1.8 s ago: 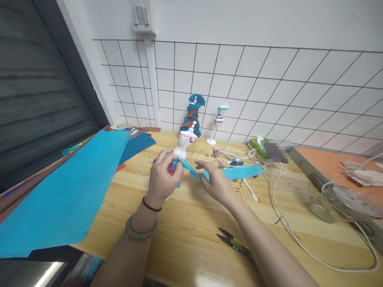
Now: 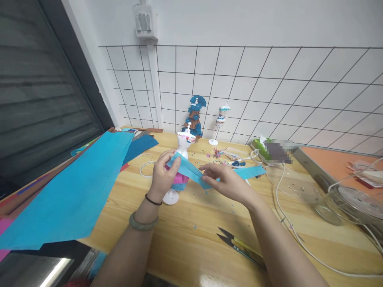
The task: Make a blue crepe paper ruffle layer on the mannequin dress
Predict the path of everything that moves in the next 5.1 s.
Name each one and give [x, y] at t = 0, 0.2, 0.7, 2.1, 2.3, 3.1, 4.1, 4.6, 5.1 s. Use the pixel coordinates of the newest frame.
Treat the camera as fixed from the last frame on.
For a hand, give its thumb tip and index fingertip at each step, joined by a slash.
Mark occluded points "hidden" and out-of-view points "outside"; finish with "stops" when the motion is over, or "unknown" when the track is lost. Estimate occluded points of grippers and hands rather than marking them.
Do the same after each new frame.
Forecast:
small white mannequin with pink and blue skirt: [179, 170] [183, 171] [185, 171] [189, 173] [189, 173] [188, 172] [190, 174] stops
left hand: [179, 158]/[180, 160] [186, 163]/[186, 166] [188, 165]/[188, 167] [192, 168]/[190, 171] [192, 168]/[191, 172] [191, 166]/[186, 172] [194, 168]/[190, 177] stops
right hand: [204, 178]/[198, 173] [198, 177]/[195, 175] [197, 172]/[199, 168] [201, 166]/[206, 169] [200, 169]/[204, 171] [199, 165]/[201, 170] stops

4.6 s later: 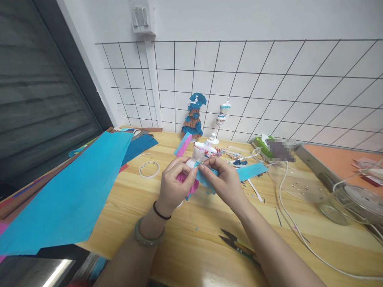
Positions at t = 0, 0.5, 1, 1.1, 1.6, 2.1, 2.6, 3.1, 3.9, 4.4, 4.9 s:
small white mannequin with pink and blue skirt: [191, 175] [192, 175] [192, 175] [193, 176] [193, 176] [207, 182] [209, 177] [207, 176] [206, 171] stops
blue crepe paper strip: [208, 180] [208, 180] [208, 180] [208, 180] [209, 180] [227, 181] [232, 177] [229, 177] stops
left hand: [195, 169]/[192, 178] [196, 169]/[192, 179] [195, 170]/[192, 178] [192, 168]/[192, 178] [193, 163]/[190, 162] [224, 158]/[216, 150] [226, 157]/[221, 151] [222, 161]/[221, 156] [216, 160]/[218, 151] [217, 160]/[219, 153] [218, 159]/[221, 152]
right hand: [200, 166]/[203, 171] [201, 165]/[203, 171] [200, 164]/[204, 172] [201, 165]/[204, 172] [202, 164]/[205, 171] [216, 160]/[221, 167] [221, 161]/[224, 167] [221, 162]/[223, 168] [222, 163]/[217, 166] stops

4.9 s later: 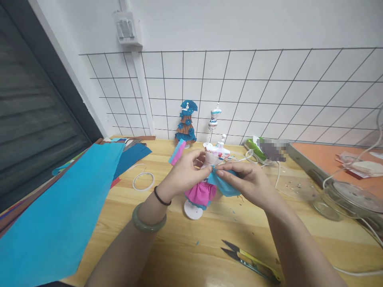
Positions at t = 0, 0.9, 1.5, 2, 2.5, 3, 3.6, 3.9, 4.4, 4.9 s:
small white mannequin with pink and blue skirt: [203, 182] [205, 183] [205, 184] [203, 185] [202, 185] [199, 182] stops
blue crepe paper strip: [225, 184] [225, 184] [225, 184] [224, 185] [223, 185] [225, 184] [219, 178] [219, 177] [219, 179] [219, 185]
left hand: [213, 168]/[216, 160] [216, 169]/[217, 164] [214, 169]/[218, 162] [217, 167]/[218, 161] [211, 171]/[217, 164] [211, 169]/[214, 163] [209, 167]/[211, 157] [207, 164]/[209, 156] [210, 168]/[211, 161] [215, 174]/[211, 166]
right hand: [217, 173]/[212, 172] [217, 168]/[219, 172] [216, 168]/[219, 172] [216, 170]/[218, 174] [214, 170]/[217, 174] [215, 172]/[219, 177] [214, 179]/[209, 169] [217, 175]/[209, 177] [219, 166]/[219, 167] [212, 172]/[215, 176]

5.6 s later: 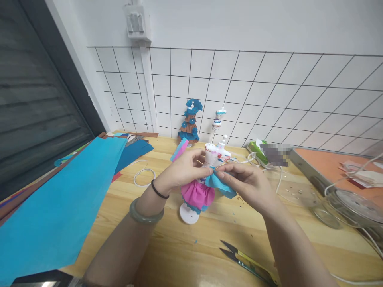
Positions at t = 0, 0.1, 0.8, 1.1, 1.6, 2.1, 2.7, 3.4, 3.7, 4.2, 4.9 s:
blue crepe paper strip: [221, 184] [221, 184] [223, 184] [223, 184] [223, 180] [213, 170] [211, 169] [221, 184] [219, 186] [217, 185] [218, 182]
left hand: [215, 172]/[213, 165] [215, 172]/[213, 165] [217, 172]/[213, 166] [218, 172]/[211, 169] [218, 163]/[215, 158] [217, 160]/[214, 157] [214, 158]/[212, 155] [219, 167]/[217, 166] [223, 180]/[222, 162] [217, 177]/[216, 163] [214, 174]/[214, 159]
right hand: [218, 174]/[215, 175] [217, 174]/[214, 175] [217, 170]/[220, 174] [217, 169]/[219, 174] [221, 169]/[221, 165] [220, 179]/[210, 179] [219, 186]/[208, 185] [216, 173]/[220, 178] [215, 175]/[218, 179] [215, 177]/[218, 183] [213, 181]/[217, 182]

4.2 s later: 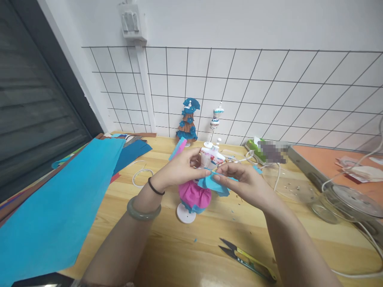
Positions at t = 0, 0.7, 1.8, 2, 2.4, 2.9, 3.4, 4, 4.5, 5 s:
blue crepe paper strip: [215, 183] [216, 180] [214, 182] [214, 184] [214, 183] [215, 183] [215, 183] [220, 176] [208, 168] [205, 167]
left hand: [215, 175]/[214, 162] [212, 173]/[212, 158] [211, 177]/[213, 162] [209, 178]/[213, 163] [211, 174]/[212, 164] [211, 173]/[211, 165] [214, 176]/[214, 161] [211, 162]/[207, 150] [210, 160]/[207, 149] [209, 156]/[203, 150]
right hand: [213, 176]/[216, 181] [211, 180]/[215, 181] [213, 178]/[211, 183] [212, 176]/[211, 180] [210, 174]/[212, 179] [211, 174]/[211, 179] [211, 173]/[211, 179] [220, 168]/[217, 162] [216, 178]/[207, 179] [218, 178]/[208, 173]

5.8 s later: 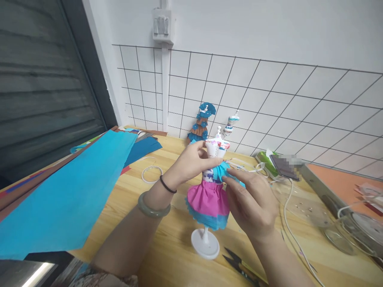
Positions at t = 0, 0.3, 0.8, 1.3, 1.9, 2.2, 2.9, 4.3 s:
right hand: [231, 186]/[222, 181] [227, 189]/[220, 182] [226, 188]/[222, 187] [232, 186]/[227, 183] [228, 189]/[222, 185] [228, 186]/[224, 184] [228, 188]/[222, 185] [230, 180]/[229, 168]

